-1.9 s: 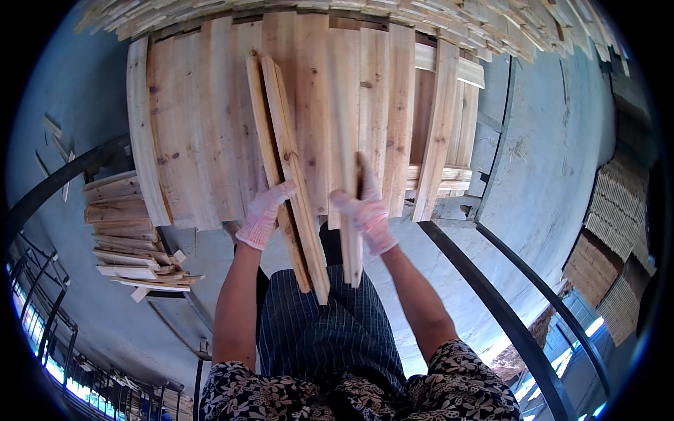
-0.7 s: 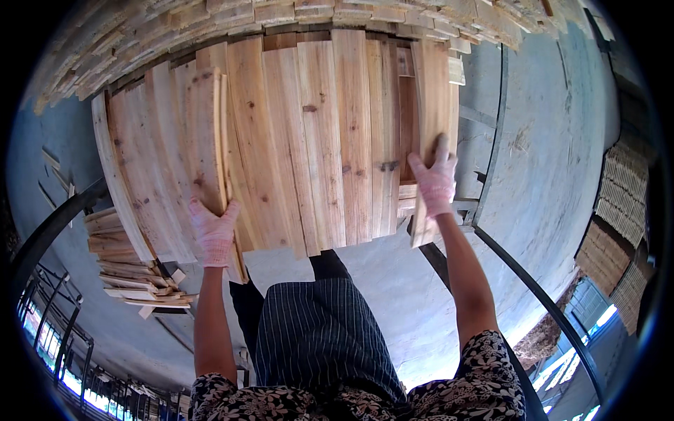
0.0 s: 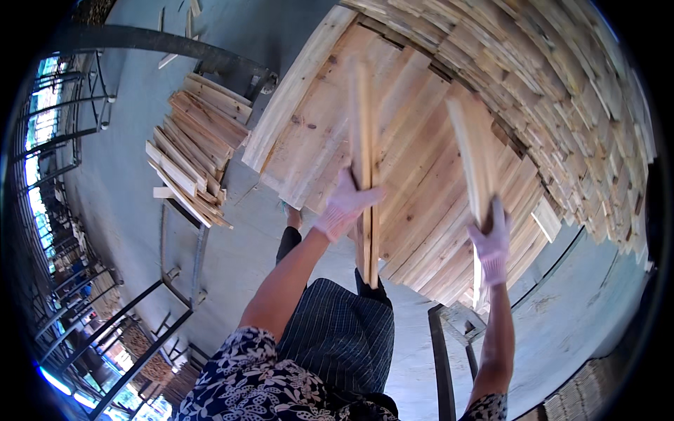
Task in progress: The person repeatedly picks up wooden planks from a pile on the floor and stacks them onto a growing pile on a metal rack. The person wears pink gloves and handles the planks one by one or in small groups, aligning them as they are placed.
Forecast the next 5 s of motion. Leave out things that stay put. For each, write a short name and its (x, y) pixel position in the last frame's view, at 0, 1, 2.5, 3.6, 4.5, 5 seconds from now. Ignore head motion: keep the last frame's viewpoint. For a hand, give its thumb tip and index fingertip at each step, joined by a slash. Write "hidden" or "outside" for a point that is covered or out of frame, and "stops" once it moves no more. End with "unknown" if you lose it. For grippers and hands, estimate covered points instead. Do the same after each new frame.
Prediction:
bunch of narrow wooden planks: (365, 174) (297, 200) (379, 265) (342, 160) (315, 155) (315, 155)
small bunch of wooden planks: (479, 184) (404, 50) hidden (433, 63) stops
bundle of knotty wooden planks: hidden hidden hidden (202, 129) (175, 164) (170, 162)
left hand: (384, 194)/(359, 170) (327, 210)/(328, 205) (385, 272)/(388, 264) (248, 222)/(241, 222) (202, 186)/(192, 189) (195, 184)/(189, 188)
right hand: (474, 226)/(497, 196) (382, 97)/(345, 73) (499, 239)/(519, 233) (383, 219)/(378, 194) (219, 195)/(231, 181) (188, 166)/(198, 152)

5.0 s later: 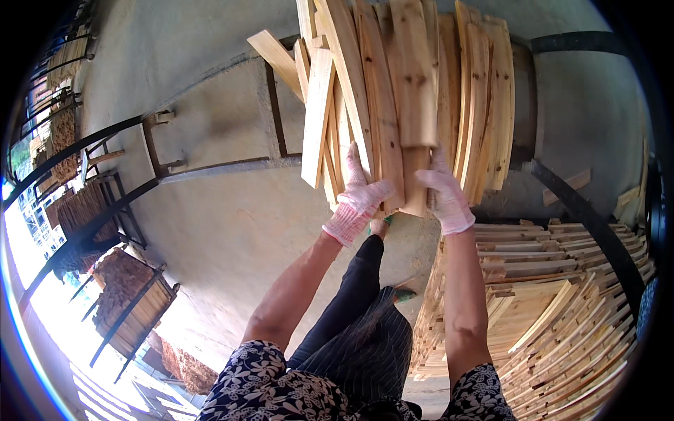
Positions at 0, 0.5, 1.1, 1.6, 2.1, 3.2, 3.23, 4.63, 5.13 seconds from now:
bundle of knotty wooden planks: (398, 116) (383, 207) (384, 226) (379, 227) (432, 344) (502, 320) (502, 320) (451, 380) (447, 384)
flat wooden plank: hidden hidden (401, 229) (414, 212) (428, 320) (441, 368) (440, 372) hidden (443, 369)
pale wooden plank: hidden hidden hidden hidden hidden hidden hidden (505, 330) (459, 367)
left hand: (386, 184)/(349, 146) (368, 323)/(346, 269) (373, 296)/(359, 257) (363, 302)/(353, 265) (366, 363)/(361, 325) (476, 321)/(492, 305) (476, 321)/(491, 304) (482, 329)/(504, 319) (450, 367)/(458, 350)
right hand: (419, 172)/(424, 139) (415, 257)/(404, 230) (385, 239)/(413, 218) (404, 202)/(428, 177) (397, 360)/(423, 322) (430, 367)/(444, 368) (430, 369)/(445, 370) (445, 369)/(452, 360) (448, 373)/(452, 378)

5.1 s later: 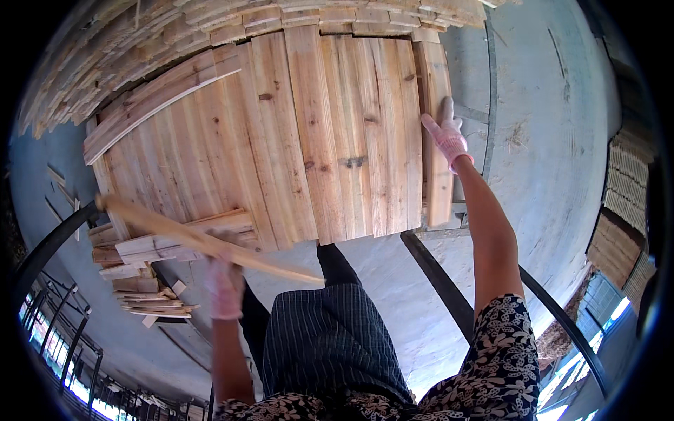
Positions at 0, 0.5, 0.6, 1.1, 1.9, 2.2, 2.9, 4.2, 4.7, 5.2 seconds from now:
bundle of knotty wooden planks: (437, 126) (429, 133) (427, 136) (421, 127) stops
pale wooden plank: (211, 244) (350, 262) (348, 242) (317, 279) (337, 211) stops
bundle of wide wooden planks: hidden hidden hidden hidden (152, 312) (152, 312) (156, 310) (141, 340) (140, 239) (132, 230)
left hand: (226, 252)/(216, 231) (361, 266)/(357, 259) (355, 238)/(356, 228) (375, 282)/(369, 257) (248, 318)/(242, 311) (213, 315)/(216, 315) (187, 304)/(196, 295) (179, 357)/(191, 335) (140, 258)/(138, 235) (144, 252)/(122, 240)
right hand: (424, 120)/(449, 99) (410, 114)/(436, 96) (412, 112)/(438, 94) (391, 289)/(372, 254) (329, 263)/(316, 242) (230, 302)/(222, 291) (170, 311)/(172, 289) (199, 373)/(173, 339) (212, 282)/(219, 243) (184, 241)/(202, 205)

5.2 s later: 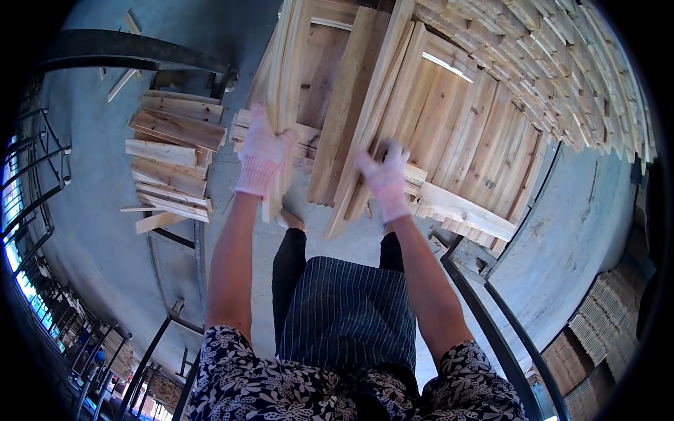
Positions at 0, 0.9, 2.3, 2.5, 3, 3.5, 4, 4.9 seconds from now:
bundle of wide wooden planks: (282, 105) (337, 85) (304, 95) (304, 95) (304, 95) (304, 95) (309, 85) (284, 70)
light wooden plank: (374, 121) (493, 129) (501, 123) (501, 123) (501, 123) (497, 115) (488, 110) (503, 121)
long pale wooden plank: hidden hidden hidden hidden hidden (349, 90) (349, 90) (356, 104)
left hand: (292, 135)/(265, 105) (365, 137)/(357, 97) (460, 228)/(473, 221) (460, 223)/(471, 218) (412, 204)/(435, 178) (375, 180)/(393, 163) (316, 95)/(288, 66) (295, 80)/(276, 54)
right hand: (355, 156)/(385, 140) (508, 166)/(505, 135) (481, 233)/(479, 220) (482, 228)/(480, 216) (482, 233)/(475, 219) (441, 83)/(438, 60) (417, 57)/(411, 29) (344, 91)/(389, 69)

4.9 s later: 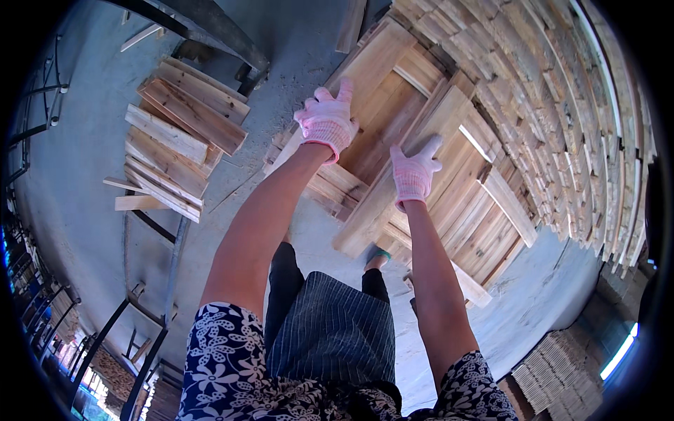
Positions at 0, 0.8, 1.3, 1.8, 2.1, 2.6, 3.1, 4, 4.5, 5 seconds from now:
bundle of wide wooden planks: (348, 105) (348, 115) (345, 115) (365, 116) stops
long pale wooden plank: (405, 168) (407, 158) (394, 141) hidden hidden hidden hidden hidden (395, 139) (395, 139)
pale knotty wooden plank: (166, 134) (166, 134) (166, 134) (166, 134) (179, 134) (168, 151) (145, 196) (250, 209) (483, 217) (479, 208)
reddish knotty wooden plank: (195, 116) (195, 116) (195, 116) (195, 116) (195, 116) (183, 140) (167, 194) (290, 255) (462, 248) (469, 242)
thin wooden plank: hidden hidden hidden hidden hidden hidden hidden (311, 145) (494, 243) (497, 231)
left hand: (355, 120)/(343, 84) (345, 87)/(331, 81) (346, 83)/(334, 71) (208, 176)/(202, 179) (207, 138)/(202, 161) (193, 171)/(191, 183) (177, 238)/(185, 236) (278, 347)/(264, 296) (435, 259)/(435, 219) (444, 247)/(464, 222)
right hand: (396, 149)/(441, 141) (405, 135)/(451, 129) (420, 106)/(428, 101) (234, 147)/(258, 136) (248, 105)/(274, 93) (205, 164)/(226, 153) (198, 226)/(221, 220) (291, 312)/(314, 257) (446, 260)/(457, 259) (444, 252)/(467, 242)

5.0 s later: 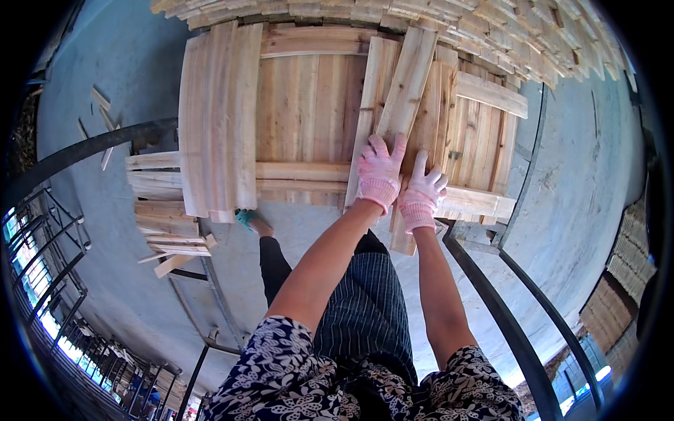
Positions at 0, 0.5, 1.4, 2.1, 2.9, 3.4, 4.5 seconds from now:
long pale wooden plank: (245, 116) (245, 116) (245, 116) (245, 116) (246, 124) (258, 110) hidden
pale knotty wooden plank: (400, 111) (372, 113) (290, 116) (290, 116) (290, 116) (290, 116) hidden
reddish knotty wooden plank: (421, 153) (430, 148) (352, 119) (342, 123) (342, 123) (342, 123) hidden
thin wooden plank: (444, 121) (440, 130) (431, 146) (449, 154) (412, 138) (360, 123) hidden
left hand: (396, 173)/(396, 135) (386, 175)/(373, 134) (198, 149)/(185, 141) (399, 156)/(391, 120) (267, 147)/(243, 113) (289, 130)/(258, 105) (198, 184)/(205, 179)
right hand: (403, 178)/(425, 153) (410, 177)/(439, 151) (329, 140)/(361, 114) (438, 149)/(473, 136) (402, 140)/(430, 111) (353, 115)/(379, 94) (201, 175)/(193, 158)

